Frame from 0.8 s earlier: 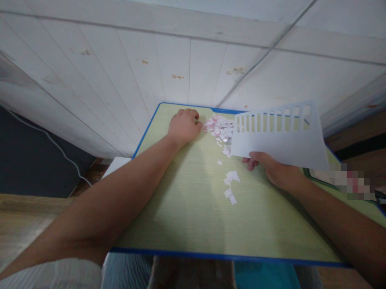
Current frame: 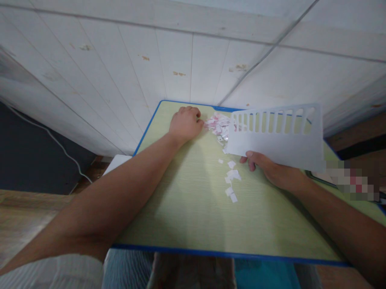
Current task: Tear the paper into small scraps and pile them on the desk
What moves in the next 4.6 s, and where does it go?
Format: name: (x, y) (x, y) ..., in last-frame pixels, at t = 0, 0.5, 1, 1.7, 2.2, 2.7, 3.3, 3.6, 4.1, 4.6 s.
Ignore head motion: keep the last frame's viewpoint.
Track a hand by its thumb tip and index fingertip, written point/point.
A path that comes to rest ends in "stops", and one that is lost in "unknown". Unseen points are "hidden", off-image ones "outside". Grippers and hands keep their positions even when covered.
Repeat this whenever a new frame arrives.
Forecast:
white slotted plastic panel: (277, 136) (284, 131) (288, 129) (279, 133) (279, 132) (285, 130) (282, 134) (285, 133) (275, 142) (273, 136)
right hand: (245, 153)/(255, 170) (251, 150)/(256, 164) (253, 147)/(259, 163) (250, 151)/(256, 168) (250, 149)/(259, 167) (254, 148)/(259, 163) (252, 154)/(261, 170) (251, 153)/(259, 170) (249, 162)/(260, 176) (244, 155)/(255, 173)

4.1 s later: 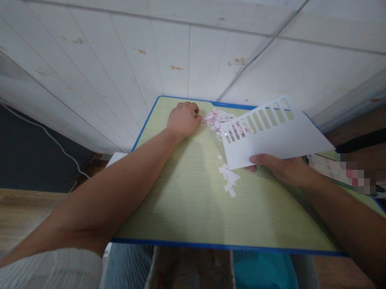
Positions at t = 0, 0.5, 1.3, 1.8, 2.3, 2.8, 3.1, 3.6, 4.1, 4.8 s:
right hand: (247, 157)/(258, 171) (242, 150)/(253, 167) (248, 162)/(257, 172) (251, 169)/(259, 175) (251, 165)/(261, 175) (250, 170)/(261, 178) (249, 170)/(260, 181) (246, 171)/(260, 180) (244, 171)/(259, 182) (242, 172)/(257, 182)

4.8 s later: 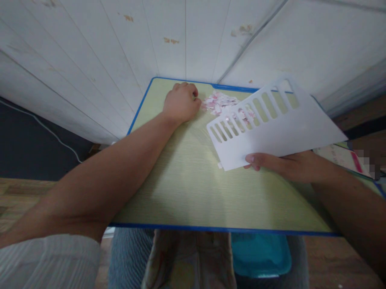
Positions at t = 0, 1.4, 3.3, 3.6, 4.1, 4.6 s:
white slotted plastic panel: (273, 126) (276, 124) hidden (299, 145) (259, 153) (264, 169)
small bunch of white paper scraps: (220, 165) (220, 165) (220, 165) (220, 165) (225, 172) (217, 191)

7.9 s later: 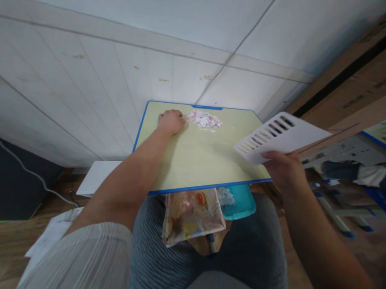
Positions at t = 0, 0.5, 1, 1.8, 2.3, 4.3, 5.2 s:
white slotted plastic panel: (279, 138) (245, 95) (220, 107) (221, 107) (221, 108) (213, 120) (209, 117)
right hand: (260, 151)/(259, 140) (231, 109)/(230, 114) (224, 116)/(222, 121) (226, 116)/(224, 119) (226, 117)/(223, 118) (219, 131)/(215, 126) (213, 132)/(214, 131)

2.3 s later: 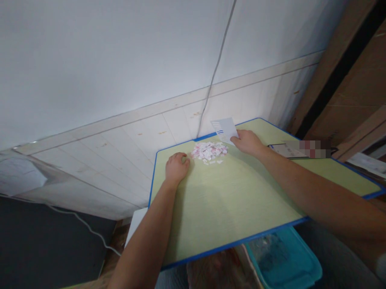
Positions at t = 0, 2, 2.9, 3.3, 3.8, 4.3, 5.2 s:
white slotted plastic panel: (225, 130) (220, 148) (213, 148) (211, 150) (230, 121) (281, 142) (247, 130)
left hand: (186, 160)/(186, 156) (187, 159)/(187, 156) (187, 159)/(187, 156) (187, 159)/(187, 156) (183, 158)/(185, 157) (182, 170)/(184, 167) (186, 148)/(186, 143)
right hand: (233, 138)/(232, 138) (230, 158)/(224, 153) (222, 162)/(224, 161) (220, 162)/(222, 162) (222, 144)/(220, 143) (246, 158)/(254, 171) (231, 151)/(233, 157)

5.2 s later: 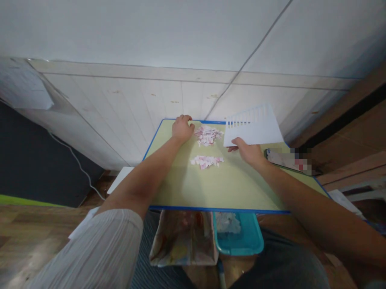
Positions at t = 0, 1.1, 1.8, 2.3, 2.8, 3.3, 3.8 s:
white slotted plastic panel: (252, 127) (251, 131) (251, 133) (255, 130) (242, 129) (221, 141) (225, 142)
left hand: (190, 125)/(191, 121) (222, 154)/(220, 158) (193, 137)/(196, 135) (193, 137)/(197, 135) (191, 134)/(193, 126) (194, 134)/(193, 127) (193, 133)/(194, 131)
right hand: (230, 141)/(229, 147) (227, 144)/(229, 155) (229, 152)/(235, 161) (230, 147)/(234, 157) (221, 147)/(228, 160) (199, 164)/(205, 167) (206, 169)/(209, 163)

